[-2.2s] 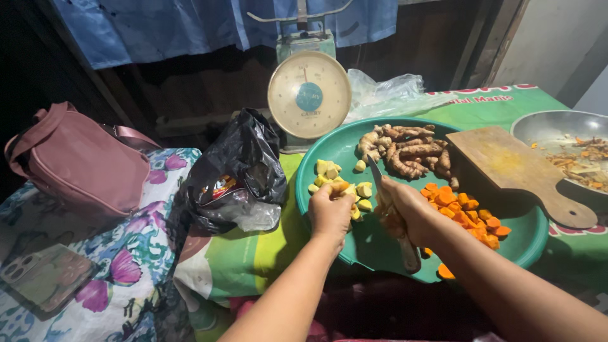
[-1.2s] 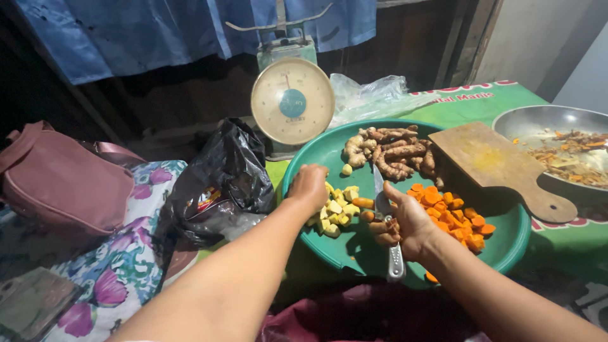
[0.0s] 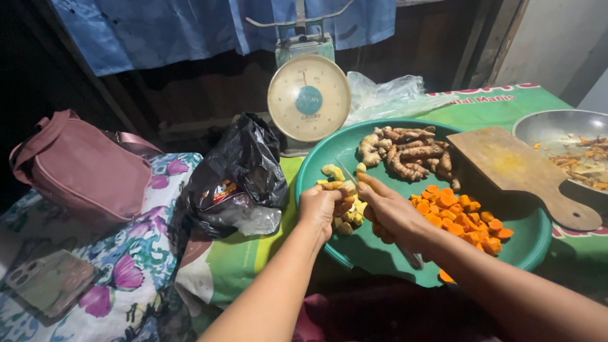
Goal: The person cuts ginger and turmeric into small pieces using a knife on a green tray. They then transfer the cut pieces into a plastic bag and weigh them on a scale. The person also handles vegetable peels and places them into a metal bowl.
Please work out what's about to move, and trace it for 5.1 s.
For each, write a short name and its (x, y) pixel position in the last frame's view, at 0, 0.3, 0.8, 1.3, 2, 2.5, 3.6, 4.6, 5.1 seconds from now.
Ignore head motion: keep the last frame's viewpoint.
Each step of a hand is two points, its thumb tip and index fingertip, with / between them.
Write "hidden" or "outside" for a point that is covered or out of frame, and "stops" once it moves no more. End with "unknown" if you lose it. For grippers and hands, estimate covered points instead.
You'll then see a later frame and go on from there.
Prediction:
small kitchen knife: (376, 209) (375, 212) (372, 215) (370, 218) (374, 218) (376, 212) (438, 207) (433, 213) (415, 208)
peeled ginger piece: (332, 171) (332, 171) (332, 171) (332, 171) (332, 171) (332, 171) (340, 169) (337, 173) (344, 188)
left hand: (343, 190)/(343, 186) (342, 192)/(343, 186) (348, 195)/(347, 192) (346, 197)/(352, 194) (356, 203)/(358, 199) (357, 201)/(356, 197) (333, 180)/(336, 170) (333, 183)/(333, 176) (352, 192)/(347, 185)
right hand: (361, 187)/(357, 177) (355, 190)/(355, 177) (348, 189)/(358, 184) (351, 189)/(354, 197) (353, 188)/(359, 206) (362, 184)/(360, 208) (434, 185)/(410, 186) (431, 186)/(402, 197) (410, 183)/(391, 190)

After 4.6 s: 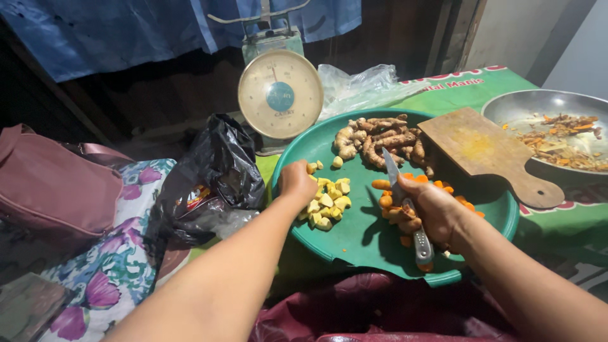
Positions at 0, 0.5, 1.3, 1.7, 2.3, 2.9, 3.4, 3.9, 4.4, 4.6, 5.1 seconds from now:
small kitchen knife: (405, 201) (387, 199) (341, 203) (342, 206) (337, 205) (338, 204) (342, 202) (342, 206) (342, 206) (345, 207) (347, 210)
peeled ginger piece: (311, 168) (315, 184) (314, 186) (314, 187) (313, 188) (311, 189) (313, 189) (310, 189) (311, 186) (313, 187) (316, 189)
left hand: (308, 179)/(308, 171) (324, 186)/(320, 180) (318, 187)/(317, 188) (323, 189)/(320, 189) (316, 196)/(322, 190) (318, 195)/(324, 191) (322, 192)/(326, 193) (326, 196)/(323, 193) (321, 193)/(320, 190) (325, 193)/(324, 193) (328, 199)/(329, 197)
right hand: (400, 175)/(374, 188) (380, 173)/(362, 182) (327, 184)/(316, 185) (321, 185)/(320, 194) (316, 187)/(320, 193) (321, 180)/(320, 190) (327, 176)/(323, 192) (333, 176)/(331, 200) (332, 177)/(327, 201) (335, 179)/(333, 204) (337, 180)/(334, 208)

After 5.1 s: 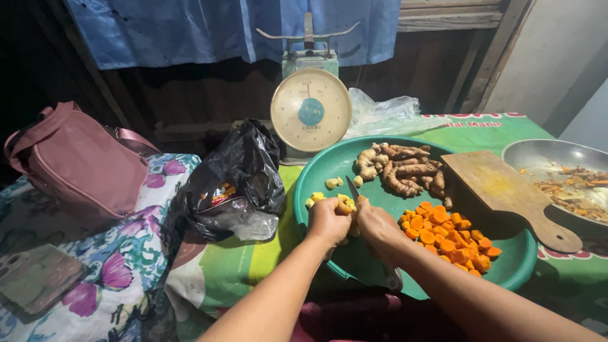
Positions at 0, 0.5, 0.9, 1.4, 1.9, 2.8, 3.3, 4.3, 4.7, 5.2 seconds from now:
small kitchen knife: (370, 229) (372, 231) (374, 231) (374, 227) (361, 230) (358, 222) (362, 225) (360, 227) (365, 228) (393, 231)
peeled ginger piece: (345, 204) (347, 207) (354, 214) (347, 208) (340, 203) (338, 204) (341, 204) (330, 204) (338, 201) hidden
left hand: (352, 216)/(353, 214) (360, 221)/(355, 219) (353, 227)/(353, 220) (352, 222)/(358, 208) (341, 200)/(336, 207) (347, 206)/(339, 214) (347, 202)/(339, 207) (336, 206)/(339, 204) (345, 204)/(342, 209) (360, 222)/(343, 196)
right hand: (364, 198)/(357, 226) (365, 200)/(364, 230) (364, 201)/(356, 223) (367, 195)/(365, 218) (356, 199)/(345, 206) (356, 188)/(345, 215) (358, 197)/(351, 216) (337, 204)/(341, 210) (359, 189)/(351, 213) (368, 212)/(364, 217)

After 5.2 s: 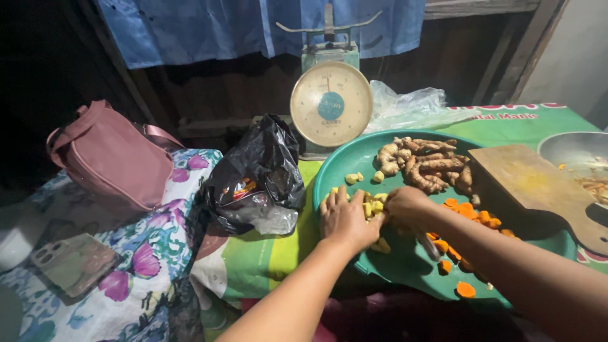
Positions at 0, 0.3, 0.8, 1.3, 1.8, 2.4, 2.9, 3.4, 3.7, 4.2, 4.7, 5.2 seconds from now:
small kitchen knife: (413, 228) (406, 200) (384, 201) (377, 195) (379, 206) (383, 215) (387, 226) stops
pile of chopped ginger: (371, 211) (360, 204) (354, 201) (356, 207) (352, 230) stops
small clear plastic bag: (274, 219) (274, 219) (274, 219) (274, 219) (274, 219) (274, 219) (261, 224) (301, 207) (329, 196) (353, 183) (389, 153) (384, 178)
left hand: (379, 218)/(361, 191) (360, 219)/(361, 210) (359, 217)/(348, 195) (359, 217)/(350, 202) (314, 213)/(314, 206) (250, 234)/(235, 206) (253, 234)/(238, 207) (262, 189)/(270, 185) (247, 178)/(286, 188) (266, 189)/(277, 184) (387, 144)/(376, 141) (354, 139)/(367, 149)
right hand: (387, 207)/(383, 213) (384, 184)/(380, 182) (365, 194)/(356, 185) (353, 186)/(346, 179) (356, 191)/(370, 164) (304, 176)/(295, 159) (277, 224)/(278, 210) (356, 160)/(349, 167) (382, 148)/(362, 157) (432, 149)/(421, 150) (411, 152)/(398, 139) (408, 164)/(403, 165)

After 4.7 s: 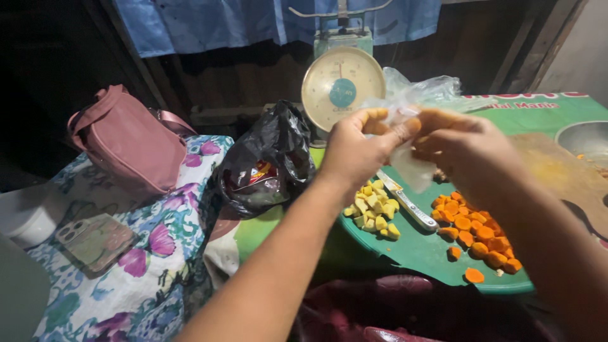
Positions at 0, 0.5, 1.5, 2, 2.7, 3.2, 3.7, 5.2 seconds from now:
small clear plastic bag: (404, 133) (397, 159) (388, 185) (403, 188) (416, 196) (422, 200) (410, 189) (551, 158)
wooden cutting board: (553, 171) (553, 171) (553, 171) (553, 171) (553, 171) (555, 172) (435, 123) (429, 130)
metal bowl: (588, 150) (588, 150) (588, 150) (588, 150) (588, 150) (588, 150) (588, 150) outside
left hand: (401, 125)/(390, 122) (368, 121)/(381, 131) (356, 165)/(360, 168) (375, 188)/(380, 163) (382, 191)/(399, 174) (385, 194)/(395, 170) (373, 183)/(383, 153) (518, 160)/(500, 120)
right hand: (426, 133)/(413, 121) (422, 147)/(417, 148) (405, 181)/(404, 152) (406, 161)/(402, 158) (468, 175)/(474, 165) (553, 210)/(574, 183) (442, 161)/(445, 144) outside

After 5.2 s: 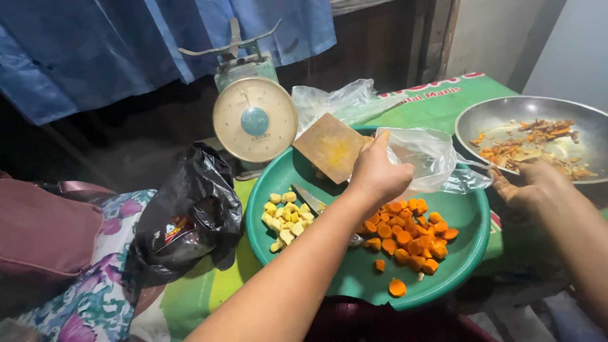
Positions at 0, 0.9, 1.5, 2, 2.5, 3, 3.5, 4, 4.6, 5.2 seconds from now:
small clear plastic bag: (426, 161) (277, 134) (293, 193) (331, 194) (332, 200) (369, 218) (363, 225) (359, 213) (283, 139) (312, 174)
metal bowl: (537, 140) (385, 180) (360, 236) stops
handful of vegetable peels: (540, 147) (406, 186) (384, 227) (375, 240) (388, 216) (349, 179) (350, 192) (347, 237) (285, 181) (303, 210)
left hand: (405, 167)/(384, 130) (252, 145)/(226, 124) (288, 186)/(270, 161) (316, 193)/(292, 160) (313, 210)/(298, 177) (342, 211)/(342, 188) (335, 212)/(337, 190) (335, 206)/(338, 188) (246, 130)/(255, 119) (282, 171)/(284, 154)
right hand: (530, 165)/(522, 161) (461, 198)/(458, 205) (429, 221)/(444, 216) (380, 264)/(366, 220) (391, 221)/(389, 209) (354, 180)/(342, 170) (350, 192)/(345, 178) (344, 164)/(334, 160) (308, 211)/(308, 191) (373, 271)/(366, 259)

